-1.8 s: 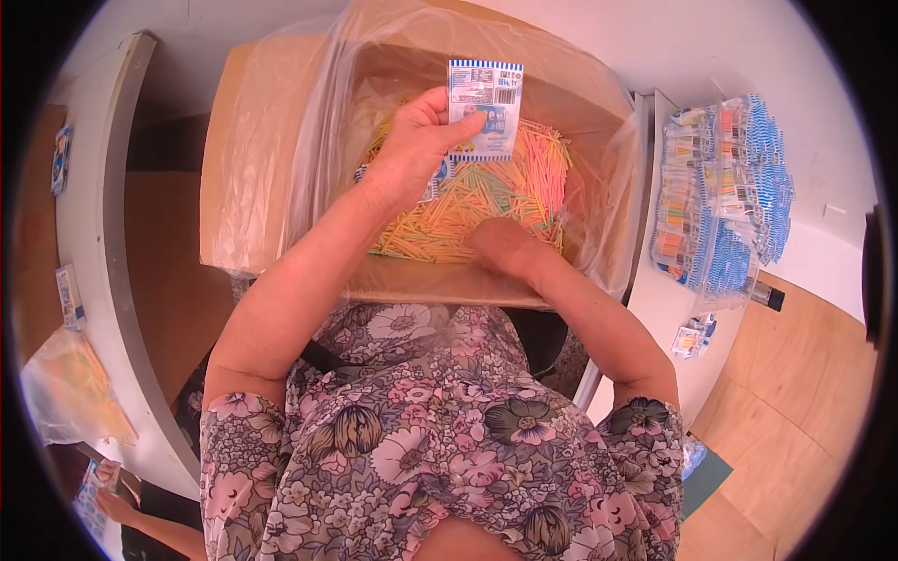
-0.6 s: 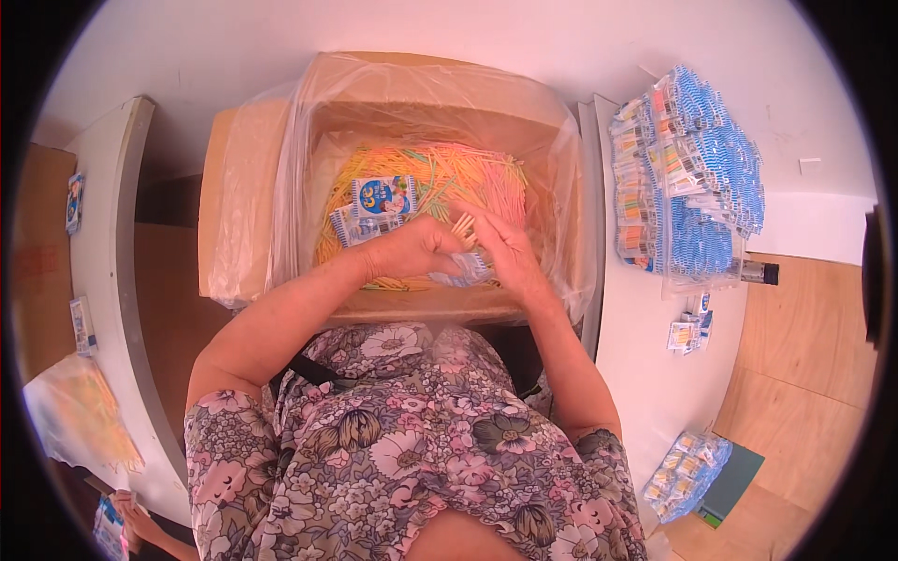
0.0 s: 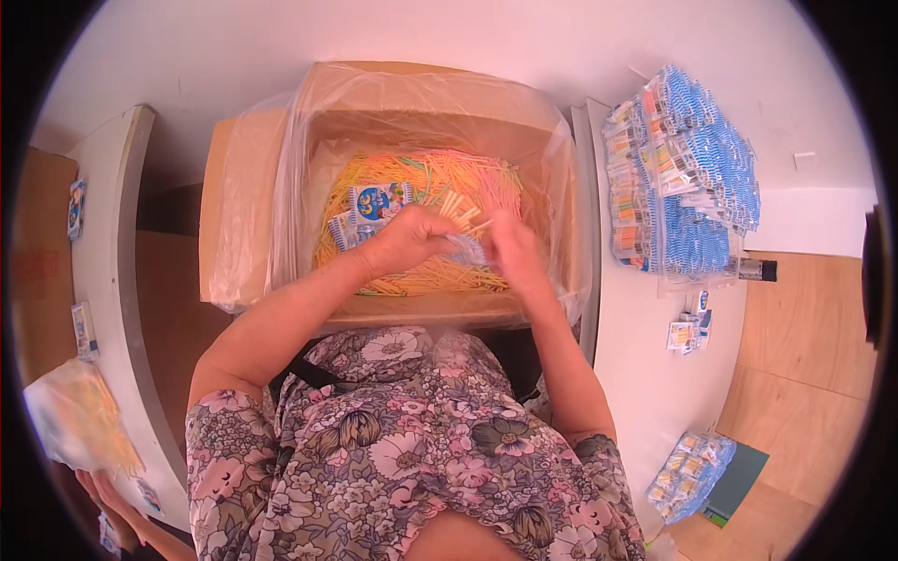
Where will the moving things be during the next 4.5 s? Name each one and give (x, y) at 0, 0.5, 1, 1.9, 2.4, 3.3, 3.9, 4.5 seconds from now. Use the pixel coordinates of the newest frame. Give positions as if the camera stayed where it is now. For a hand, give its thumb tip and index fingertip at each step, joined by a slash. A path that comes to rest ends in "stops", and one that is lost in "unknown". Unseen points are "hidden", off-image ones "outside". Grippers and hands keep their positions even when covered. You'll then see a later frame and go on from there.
blue and white plastic packet: (464, 251) (459, 284) (464, 247) (461, 237) (457, 233) (460, 240) (462, 237) (459, 216)
bunch of thin colored straws: (462, 213) (473, 228) (514, 228) (510, 279) (495, 285) (509, 252) (519, 227) (522, 257)
left hand: (454, 253)/(460, 246) (446, 280)/(455, 274) (458, 255)/(459, 257) (454, 234)/(466, 234) (448, 235)/(452, 233) (450, 248)/(459, 241) (450, 241)/(454, 238) (445, 225)/(450, 222)
right hand: (483, 226)/(479, 233) (467, 202)/(474, 211) (509, 198)/(513, 216) (486, 261)/(492, 265) (478, 260)/(477, 263) (463, 214)/(487, 220) (517, 197)/(526, 213) (504, 225)/(509, 241)

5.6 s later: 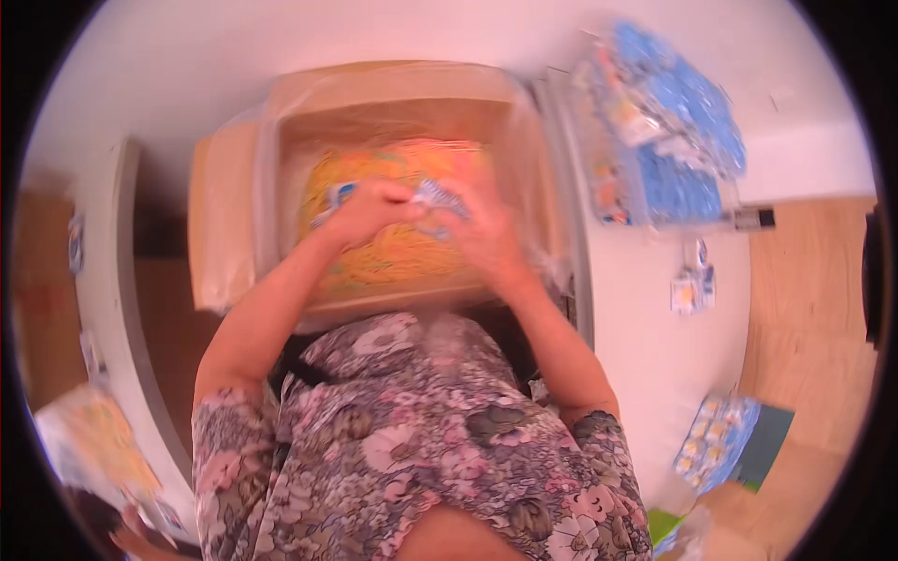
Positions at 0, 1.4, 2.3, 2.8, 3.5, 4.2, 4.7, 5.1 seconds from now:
blue and white plastic packet: (438, 199) (677, 281) stops
blue and white plastic packet: (345, 194) (391, 174) (366, 137) (355, 127) (341, 115) (337, 107) (330, 103) (371, 183)
bunch of thin colored straws: hidden hidden hidden hidden hidden (433, 173) (427, 153) (427, 142)
left hand: (411, 214)/(418, 210) (373, 183)/(369, 185) (380, 149)/(380, 149) (377, 141)/(377, 142) (365, 133)/(369, 136) (356, 130)/(361, 132) (346, 130)/(353, 133) (384, 187)/(382, 191)
right hand: (441, 210)/(446, 181) (566, 237)/(573, 212) (414, 233)/(429, 222) (439, 222)/(444, 212) (391, 204)/(410, 195) (420, 172)/(414, 178) (406, 147)/(405, 149) (419, 122)/(418, 138)

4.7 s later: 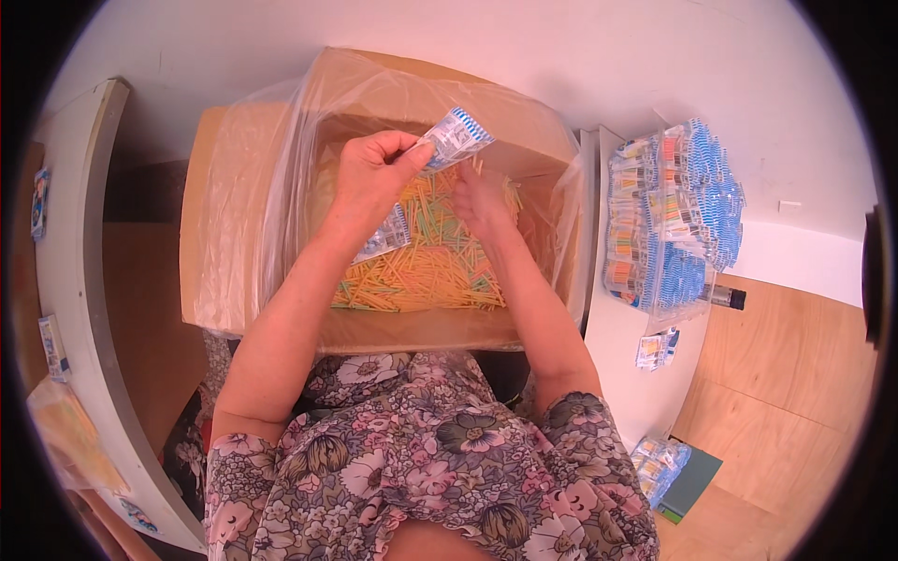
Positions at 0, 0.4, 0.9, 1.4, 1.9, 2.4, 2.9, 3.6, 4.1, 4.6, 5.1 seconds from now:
blue and white plastic packet: (453, 139) (457, 235) (493, 261) (477, 271) (480, 271) (494, 307) (527, 327) (535, 294) (503, 312) (490, 257) (491, 262)
bunch of thin colored straws: (476, 180) (492, 179) (512, 214) (489, 182) (493, 210) (509, 250) (541, 270) (523, 266) (512, 263) (490, 287) (541, 270)
left hand: (427, 149)/(431, 153) (442, 221)/(438, 223) (475, 252)/(472, 250) (461, 259)/(457, 259) (468, 267)/(467, 267) (485, 302)/(488, 298) (512, 319)/(511, 313) (526, 291)/(534, 283) (495, 302)/(496, 295) (471, 259)/(478, 257) (473, 262)/(484, 259)
right hand: (456, 165)/(454, 167) (490, 155)/(483, 171) (540, 191)/(527, 223) (479, 156)/(473, 166) (512, 171)/(476, 186) (510, 230)/(488, 198) (534, 260)/(519, 212) (488, 298)/(525, 221) (489, 258)/(503, 261) (494, 283)/(498, 286) (544, 238)/(549, 255)

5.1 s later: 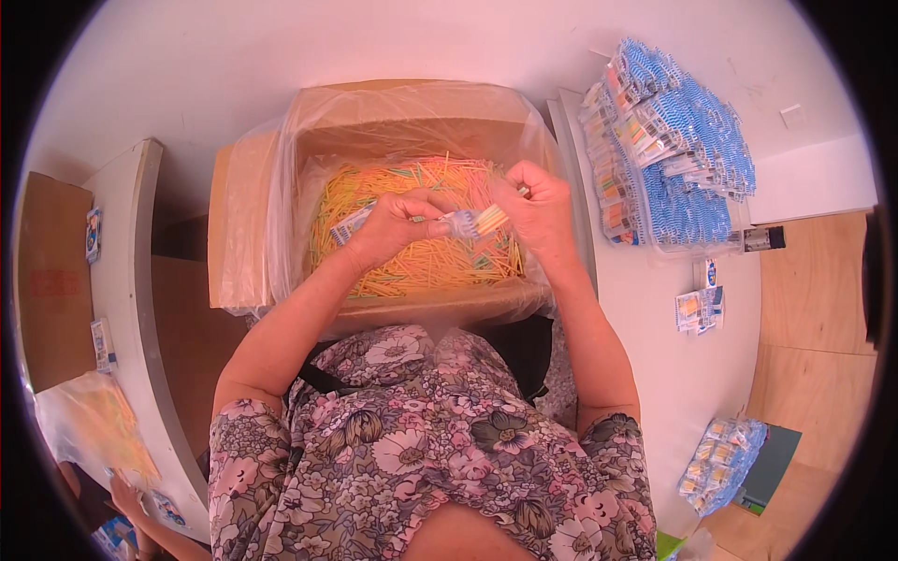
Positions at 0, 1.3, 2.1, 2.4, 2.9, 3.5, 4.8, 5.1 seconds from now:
blue and white plastic packet: (460, 224) (439, 179) (442, 203) (487, 211) (681, 304) (695, 301) (689, 309) (689, 309)
blue and white plastic packet: (354, 224) (354, 224) (354, 224) (354, 224) (354, 224) (368, 226) (375, 136) (382, 134)
bunch of thin colored straws: (498, 213) (503, 147) hidden hidden hidden hidden hidden hidden
left hand: (444, 228)/(453, 224) (412, 182)/(424, 175) (432, 206)/(444, 204) (469, 218)/(480, 215) (374, 224)/(371, 212) (355, 225)/(350, 212) (378, 143)/(383, 136) (383, 142)/(387, 137)
right hand: (490, 183)/(501, 198) (511, 147)/(507, 141) (456, 202)/(462, 183) (495, 223)/(508, 178) (687, 304)/(699, 299) (686, 311)/(702, 306) (453, 207)/(470, 197) (468, 204)/(474, 197)

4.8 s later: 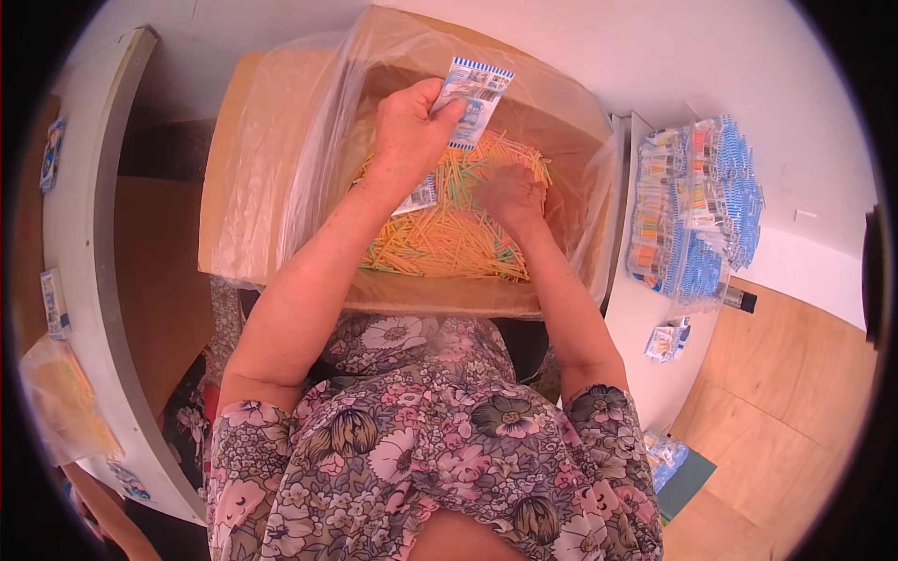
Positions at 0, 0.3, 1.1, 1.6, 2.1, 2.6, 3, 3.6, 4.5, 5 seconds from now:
blue and white plastic packet: (471, 102) (482, 105) (475, 107) (508, 235) (504, 237) (494, 230) (495, 229) (517, 241) (522, 236) (523, 228)
bunch of thin colored straws: hidden hidden (518, 165) (549, 156) (551, 190) (516, 199) (506, 144) (530, 191) (558, 259) (537, 268)
left hand: (459, 105)/(465, 98) (466, 107)/(470, 102) (459, 107)/(467, 101) (494, 236)/(503, 232) (490, 234)/(497, 229) (473, 229)/(489, 219) (475, 229)/(491, 222) (500, 240)/(510, 233) (489, 219)/(496, 219) (503, 216)/(510, 219)
right hand: (486, 185)/(504, 178) (499, 184)/(505, 177) (503, 131)/(503, 138) (544, 139)/(529, 158) (564, 165)/(535, 177) (500, 168)/(502, 179) (497, 114)/(493, 120) (515, 174)/(493, 150) (550, 232)/(553, 242) (526, 236)/(529, 246)

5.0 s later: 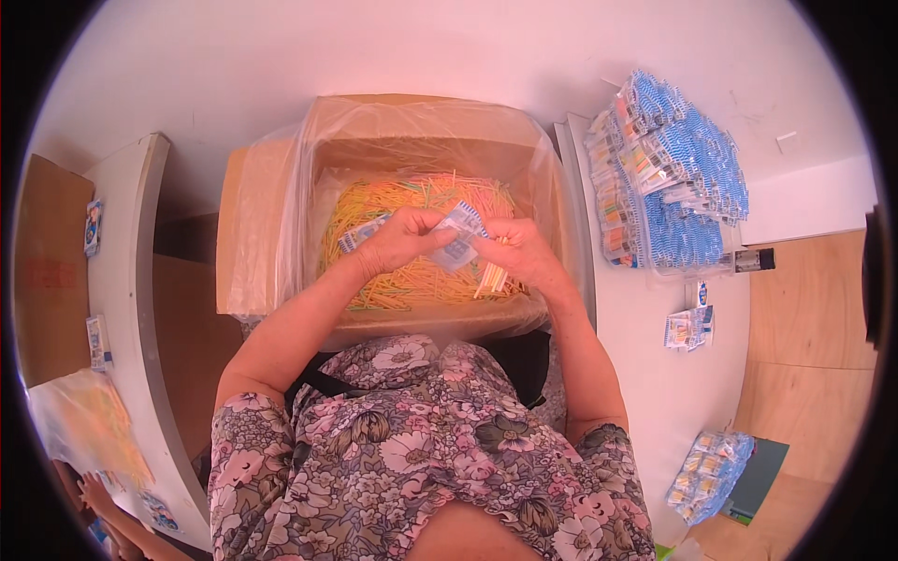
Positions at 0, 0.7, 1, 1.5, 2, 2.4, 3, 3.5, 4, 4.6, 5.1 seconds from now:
blue and white plastic packet: (457, 236) (461, 229) (460, 232) (459, 230) (462, 233) (462, 233) (453, 222) (475, 237) (684, 330) (676, 321) (676, 321)
blue and white plastic packet: (363, 233) (363, 233) (363, 233) (363, 233) (363, 233) (363, 233) (363, 233) (363, 233) (363, 233) (388, 232) (388, 181)
bunch of thin colored straws: (495, 273) (514, 245) (489, 226) (484, 225) (472, 223) (479, 216) hidden hidden hidden hidden hidden
left hand: (454, 236)/(463, 239) (448, 233)/(456, 227) (451, 239)/(460, 234) (449, 239)/(457, 234) (448, 240)/(458, 237) (445, 241)/(455, 234) (442, 239)/(454, 230) (435, 236)/(440, 233) (373, 240)/(379, 215) (363, 230)/(364, 221) (404, 204)/(400, 200)
right hand: (475, 246)/(484, 257) (490, 215)/(502, 232) (474, 191)/(485, 209) (466, 184)/(490, 201) (447, 183)/(478, 196) (460, 175)/(488, 195) (449, 186)/(472, 194) (487, 251)/(495, 229) (698, 330)/(712, 330) (535, 234)/(536, 229) (488, 215)/(491, 216)

